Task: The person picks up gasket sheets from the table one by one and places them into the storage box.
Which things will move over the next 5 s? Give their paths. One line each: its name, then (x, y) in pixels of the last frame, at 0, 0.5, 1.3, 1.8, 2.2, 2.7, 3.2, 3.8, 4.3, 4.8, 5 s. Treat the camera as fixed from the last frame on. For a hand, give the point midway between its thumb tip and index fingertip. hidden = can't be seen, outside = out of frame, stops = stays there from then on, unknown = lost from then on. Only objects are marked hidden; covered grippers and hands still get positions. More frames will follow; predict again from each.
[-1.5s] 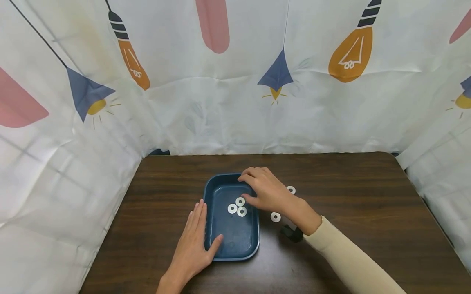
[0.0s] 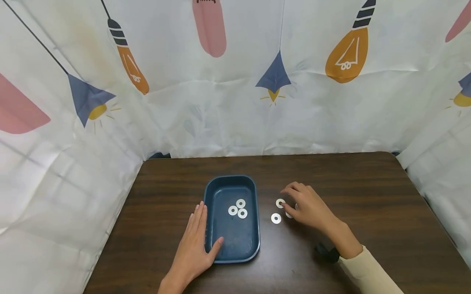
right hand: (276, 202) (282, 213) (286, 216) (286, 216) (288, 219) (288, 221) (289, 221) (289, 222) (289, 221) (287, 217) (286, 215)

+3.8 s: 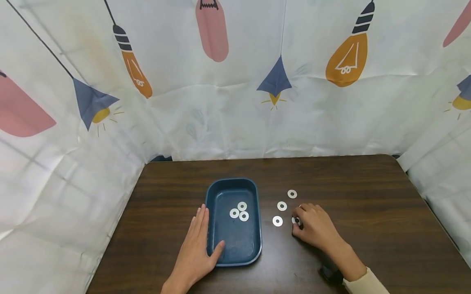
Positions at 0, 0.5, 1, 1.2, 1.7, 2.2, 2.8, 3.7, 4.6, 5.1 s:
white ring gasket: (296, 220) (296, 221) (295, 218) (293, 216) (288, 214) (275, 208) (259, 211) (243, 214) (230, 222) (230, 222)
right hand: (290, 224) (290, 224) (289, 219) (287, 218) (282, 215) (269, 210) (251, 213) (235, 217) (224, 215) (255, 208)

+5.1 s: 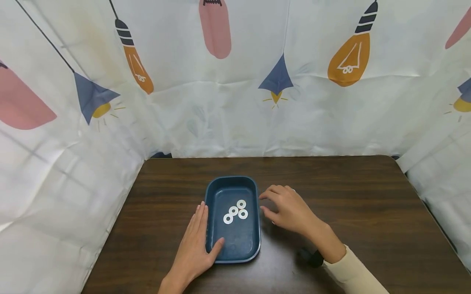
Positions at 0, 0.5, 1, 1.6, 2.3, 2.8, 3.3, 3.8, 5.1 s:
right hand: (254, 207) (266, 212) (270, 220) (269, 223) (271, 223) (274, 222) (273, 225) (271, 221) (265, 218)

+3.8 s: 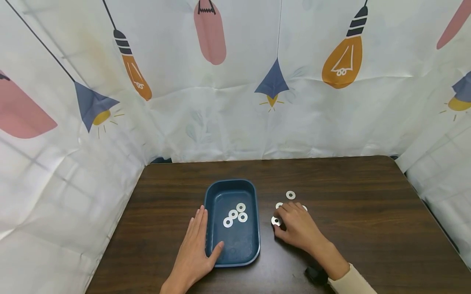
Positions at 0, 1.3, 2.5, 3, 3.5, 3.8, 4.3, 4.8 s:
white ring gasket: (276, 220) (270, 218) (254, 212) (246, 214) (238, 218) (237, 218) (236, 229) (236, 229)
right hand: (271, 224) (263, 221) (246, 215) (238, 218) (230, 221) (228, 222) (228, 221) (248, 215)

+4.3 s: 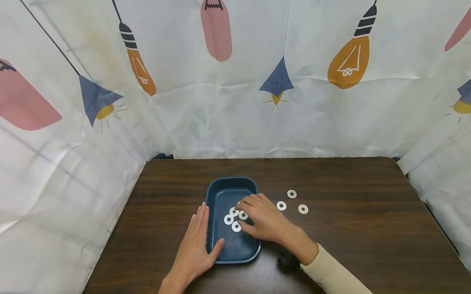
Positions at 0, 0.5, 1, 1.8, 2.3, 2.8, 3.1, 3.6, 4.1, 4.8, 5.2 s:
right hand: (229, 218) (249, 213) (269, 210) (290, 210) (296, 213) (297, 213) (297, 212) (298, 213) (301, 214) (296, 214) (294, 214)

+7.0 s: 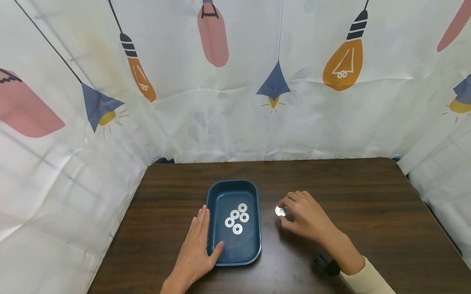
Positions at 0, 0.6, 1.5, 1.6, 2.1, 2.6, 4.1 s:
white ring gasket: (280, 211) (272, 212) (258, 214) (257, 215) (251, 217) (246, 221) (249, 225)
right hand: (276, 214) (266, 215) (251, 217) (249, 218) (243, 219) (238, 223) (270, 210)

